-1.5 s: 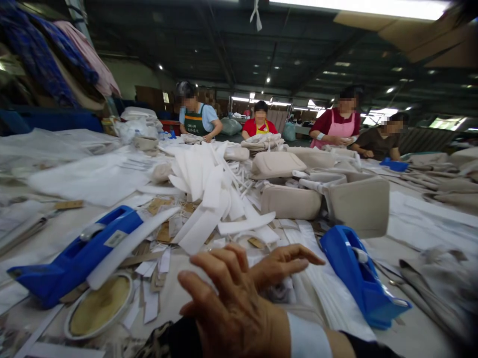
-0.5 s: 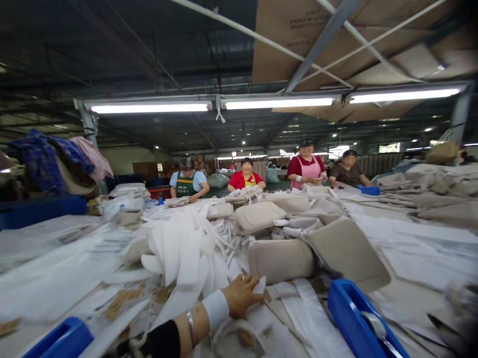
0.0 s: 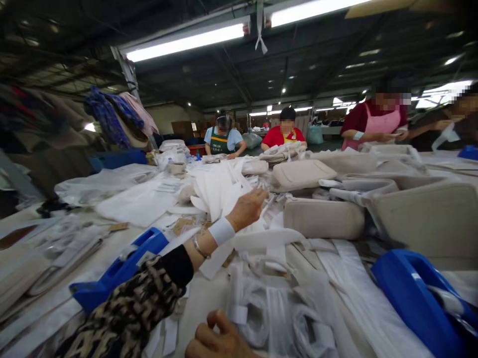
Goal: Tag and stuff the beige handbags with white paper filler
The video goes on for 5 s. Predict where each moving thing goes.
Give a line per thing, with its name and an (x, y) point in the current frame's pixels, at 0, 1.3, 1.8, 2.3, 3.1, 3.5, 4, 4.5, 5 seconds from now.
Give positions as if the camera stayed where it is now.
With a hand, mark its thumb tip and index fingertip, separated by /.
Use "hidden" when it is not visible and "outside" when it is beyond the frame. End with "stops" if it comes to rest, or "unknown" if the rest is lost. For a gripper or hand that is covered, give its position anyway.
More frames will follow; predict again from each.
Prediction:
curved white filler strip: (267, 239) (281, 234) (271, 203) (210, 179) (87, 325) outside outside outside outside
left hand: (258, 208)/(271, 203) (272, 241)/(277, 220) (268, 217)/(263, 201) (222, 168)/(217, 169) (92, 357)/(98, 336) outside outside outside/(161, 351) outside/(180, 347)

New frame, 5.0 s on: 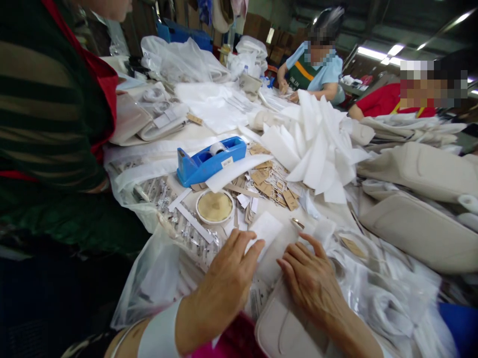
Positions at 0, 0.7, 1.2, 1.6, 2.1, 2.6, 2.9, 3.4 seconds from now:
beige handbag with wrapped handles: (302, 323) (317, 322) (327, 318) (323, 318) (320, 324) (322, 325) (320, 323) (317, 328)
curved white filler strip: (250, 257) (253, 263) (253, 266) (256, 263) (260, 264) (259, 310) (265, 293) (270, 295)
left hand: (254, 268)/(271, 246) (298, 317)/(282, 254) (291, 306)/(285, 243) (256, 266)/(255, 241) (273, 282)/(261, 265) (270, 302)/(282, 279) (296, 280)/(302, 257) (260, 313)/(287, 324)
right hand: (284, 259)/(283, 273) (295, 262)/(288, 274) (291, 259)/(289, 272) (304, 256)/(301, 275) (316, 261)/(313, 281) (317, 262)/(310, 280) (309, 260)/(302, 276) (300, 257)/(300, 276)

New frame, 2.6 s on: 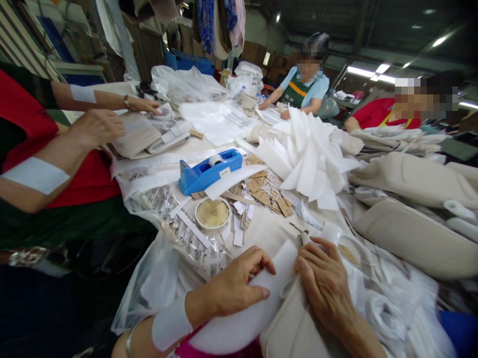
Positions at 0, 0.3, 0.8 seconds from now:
curved white filler strip: (250, 308) (259, 296) (261, 293)
left hand: (261, 301)/(272, 279) (287, 282)/(294, 261) (251, 310)/(276, 321)
right hand: (303, 262)/(298, 279) (296, 260)/(291, 276) (289, 258)/(290, 277)

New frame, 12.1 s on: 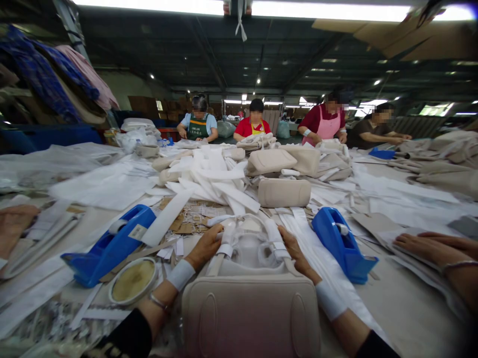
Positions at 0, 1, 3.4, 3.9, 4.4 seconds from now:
beige handbag with wrapped handles: (250, 306) (233, 306) (236, 312) (238, 318) (239, 317)
left hand: (228, 238)/(228, 237) (205, 263)/(213, 261) (207, 316)/(215, 332) (207, 300)/(213, 300) (213, 298)/(210, 304)
right hand: (273, 240)/(277, 241) (246, 309)/(232, 275) unknown

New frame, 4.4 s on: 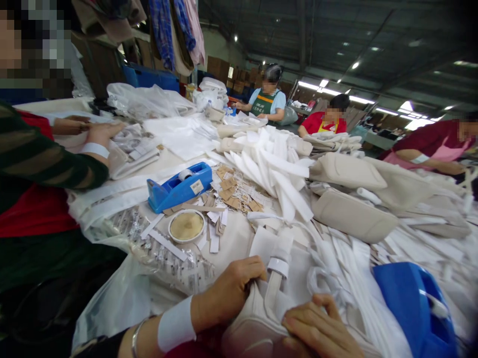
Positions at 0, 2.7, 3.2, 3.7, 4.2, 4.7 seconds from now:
beige handbag with wrapped handles: (280, 323) (309, 315) (293, 311) (288, 301) (283, 297) (284, 299)
left hand: (259, 288)/(258, 293) (272, 263)/(254, 259) (253, 257)/(266, 256) (263, 255)/(255, 256) (265, 250)/(254, 257) (265, 251)/(256, 257)
right hand: (289, 335)/(283, 330) (391, 335)/(363, 284) (353, 308)/(362, 285) (337, 294)/(353, 279) (334, 287)/(345, 274) (317, 273)/(318, 253)

